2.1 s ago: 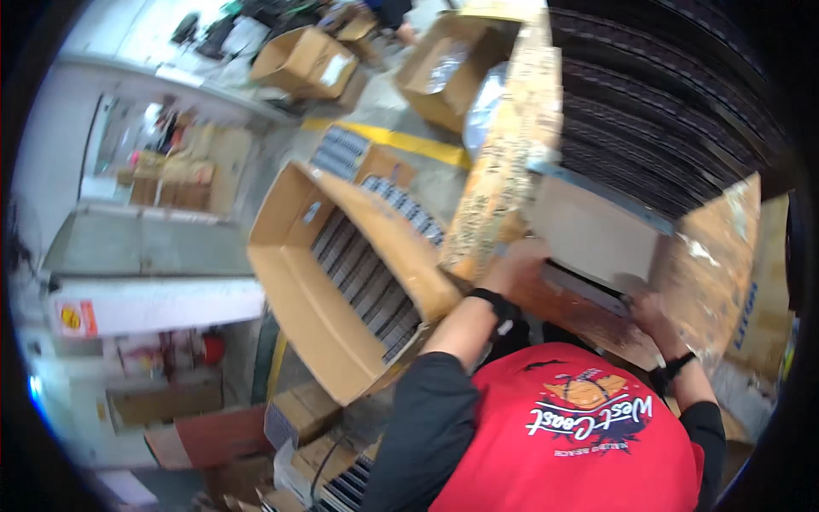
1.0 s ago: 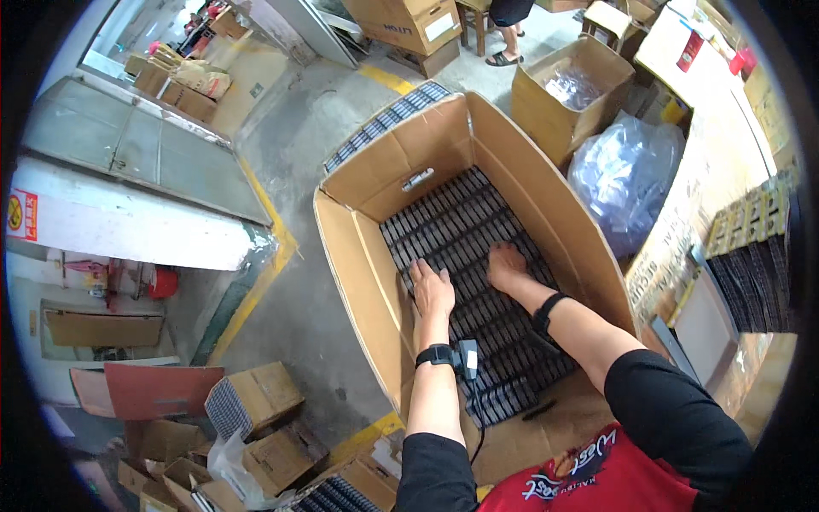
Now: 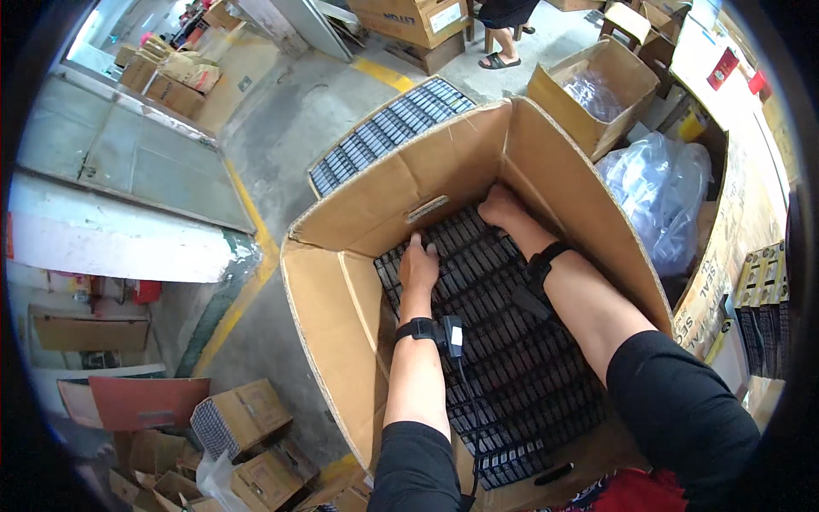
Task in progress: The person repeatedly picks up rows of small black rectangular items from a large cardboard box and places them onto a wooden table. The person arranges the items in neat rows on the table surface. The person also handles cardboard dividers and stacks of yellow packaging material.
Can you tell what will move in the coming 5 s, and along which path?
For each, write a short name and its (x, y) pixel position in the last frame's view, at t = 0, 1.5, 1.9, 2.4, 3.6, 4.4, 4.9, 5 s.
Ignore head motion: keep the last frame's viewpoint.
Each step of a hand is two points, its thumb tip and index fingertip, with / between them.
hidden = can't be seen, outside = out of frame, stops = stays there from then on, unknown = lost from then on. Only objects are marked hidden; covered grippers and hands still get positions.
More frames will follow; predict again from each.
row of small black packs: (454, 230) (781, 335) (717, 339) (724, 342) (745, 335) stops

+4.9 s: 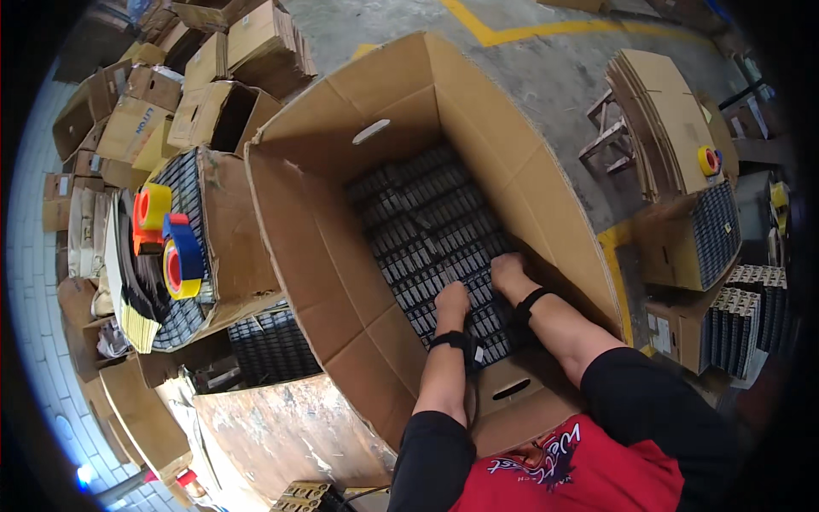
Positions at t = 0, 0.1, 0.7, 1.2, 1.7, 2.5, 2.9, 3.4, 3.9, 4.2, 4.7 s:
row of small black packs: (479, 282) (482, 280) (471, 250) outside (374, 510) (366, 508) stops
row of small black packs: hidden hidden hidden hidden hidden hidden hidden (495, 309) (493, 306) (482, 258) outside
left hand: (466, 290)/(465, 289) (467, 293)/(465, 293) (455, 253)/(439, 241) (301, 503)/(293, 498) (395, 511)/(389, 509) (329, 511)/(332, 502) (482, 290)/(480, 284) (487, 323)/(481, 320) (485, 320)/(479, 309) (452, 270)/(438, 249) outside
right hand: (504, 273)/(506, 270) (501, 279)/(503, 273) (492, 213)/(500, 205) (325, 495)/(301, 464) (371, 493)/(364, 486) (358, 465)/(349, 457) (509, 278)/(512, 272) (507, 303)/(509, 296) (502, 286)/(510, 280) (496, 208)/(498, 199) (319, 509)/(299, 494)

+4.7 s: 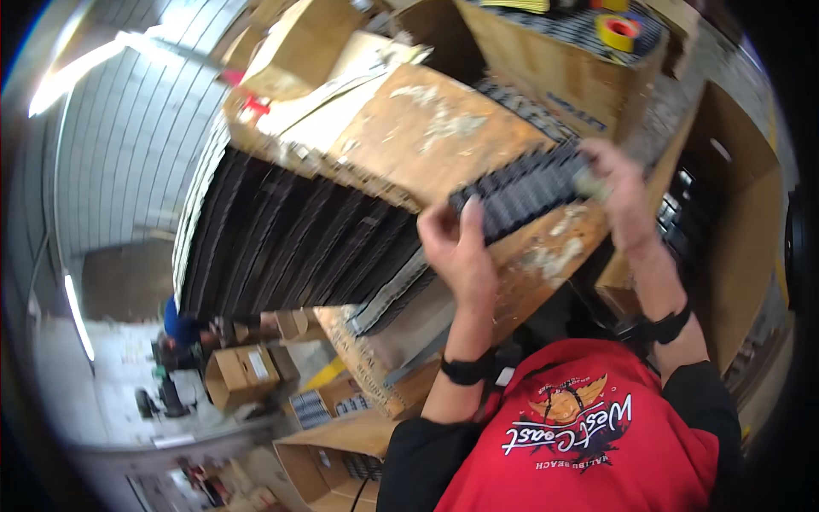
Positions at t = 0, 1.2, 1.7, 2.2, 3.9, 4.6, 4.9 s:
row of small black packs: (525, 189) (386, 332) stops
row of small black packs: hidden hidden (430, 458) (446, 456) (434, 285) stops
row of small black packs: hidden hidden hidden hidden hidden (330, 477) (348, 448)
left hand: (472, 208)/(456, 206) (345, 471)/(349, 465) (455, 466)/(458, 465) (451, 463)/(459, 461) (405, 313)/(406, 312) (351, 481)/(350, 478) (361, 457)/(355, 452)
right hand: (584, 183)/(578, 158) (413, 321)/(407, 318) (416, 448)/(421, 445) (444, 446)/(449, 436) (466, 257)/(474, 244) (318, 460)/(318, 456) (350, 421)/(340, 417)

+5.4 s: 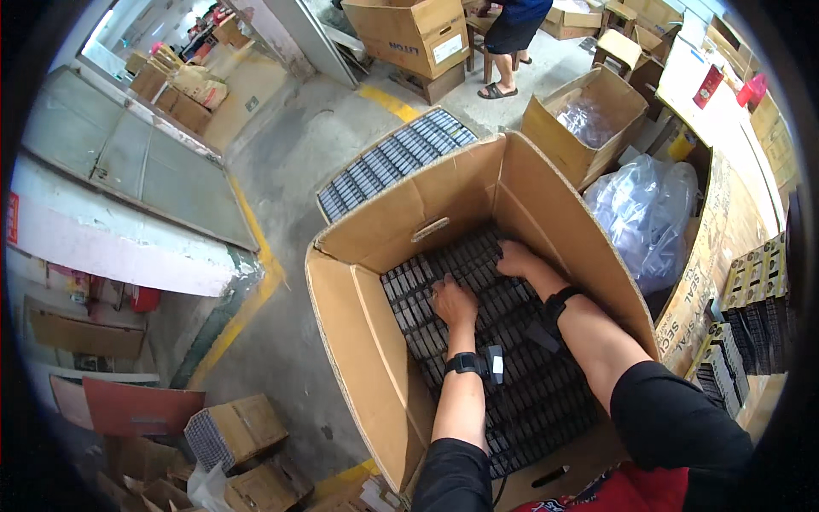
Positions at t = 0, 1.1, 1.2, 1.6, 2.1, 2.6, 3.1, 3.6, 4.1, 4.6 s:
row of small black packs: (476, 269) (716, 408) (707, 402) (696, 397) (678, 380) (693, 379) stops
left hand: (460, 283)/(448, 278) (696, 396)/(691, 377) (687, 386)/(680, 373) (688, 371)/(676, 366) (672, 341)/(662, 329) (757, 369)/(756, 361) outside (621, 502)/(617, 498) (622, 509)/(620, 503) (620, 511)/(621, 503)
right hand: (499, 262)/(497, 249) (705, 425)/(716, 406) (697, 425)/(709, 408) (690, 419)/(694, 412) (687, 400)/(685, 398) unknown

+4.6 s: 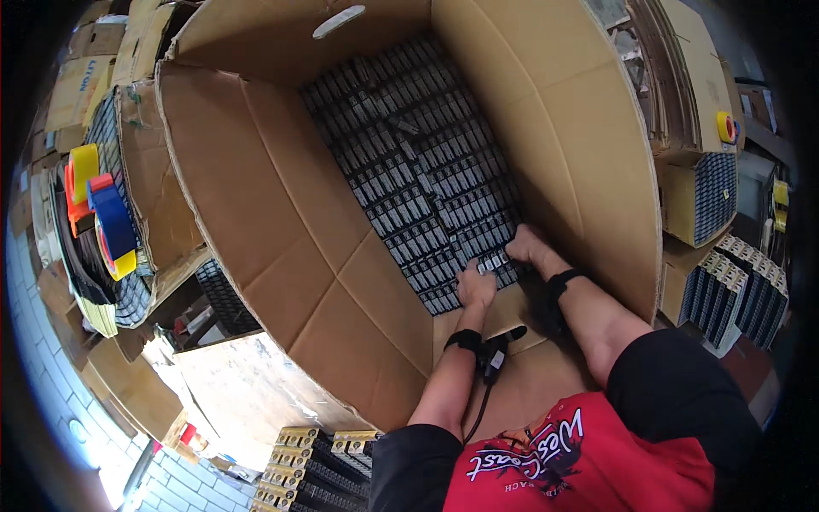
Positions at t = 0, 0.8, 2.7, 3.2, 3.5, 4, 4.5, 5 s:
shallow cardboard display tray: (388, 452) (388, 452) (388, 452) (389, 470) outside outside outside outside
row of small black packs: (380, 476) (380, 476) (380, 476) (379, 478) outside hidden hidden hidden
row of small black packs: (351, 455) (351, 455) (351, 455) (348, 461) outside hidden hidden hidden
row of small black packs: (396, 471) (396, 471) (396, 471) (398, 473) outside hidden hidden hidden
row of small black packs: (369, 452) (369, 452) (369, 452) (367, 457) outside hidden hidden hidden
row of small black packs: (415, 467) (415, 467) (415, 467) (417, 473) outside hidden hidden hidden
row of small black packs: (495, 266) (302, 456) (391, 445) (388, 451) outside outside hidden hidden
left hand: (486, 274)/(475, 262) (293, 461)/(259, 441) (413, 449)/(385, 456) (421, 480)/(416, 472) outside outside outside outside
right hand: (510, 250)/(518, 242) (337, 477)/(328, 434) (384, 434)/(351, 431) (374, 454)/(358, 445) outside outside outside (91, 282)/(109, 268)

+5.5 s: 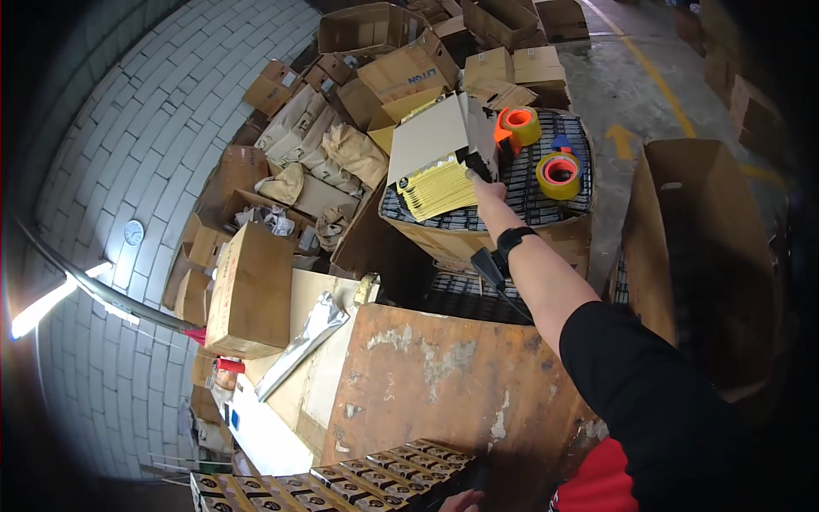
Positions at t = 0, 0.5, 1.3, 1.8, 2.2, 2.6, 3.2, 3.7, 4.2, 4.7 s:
thick stack of flat yellow-edged cartons: (435, 154) (440, 152) (500, 232) (505, 250) (497, 332) (524, 378) stops
left hand: (473, 504)/(470, 493) (478, 443)/(493, 434) (448, 274)/(455, 268) (466, 299)/(462, 292) (494, 405)/(481, 392) (531, 431)/(527, 423) (533, 429)/(532, 421) (514, 454)/(520, 451) stops
right hand: (468, 169)/(491, 181) (473, 172)/(479, 184) (576, 283)/(559, 284) (582, 253)/(577, 258) (585, 314)/(582, 303) (580, 338)/(578, 330) (566, 305)/(570, 277) (495, 180)/(511, 166) (488, 168)/(507, 157) (473, 152)/(476, 150)

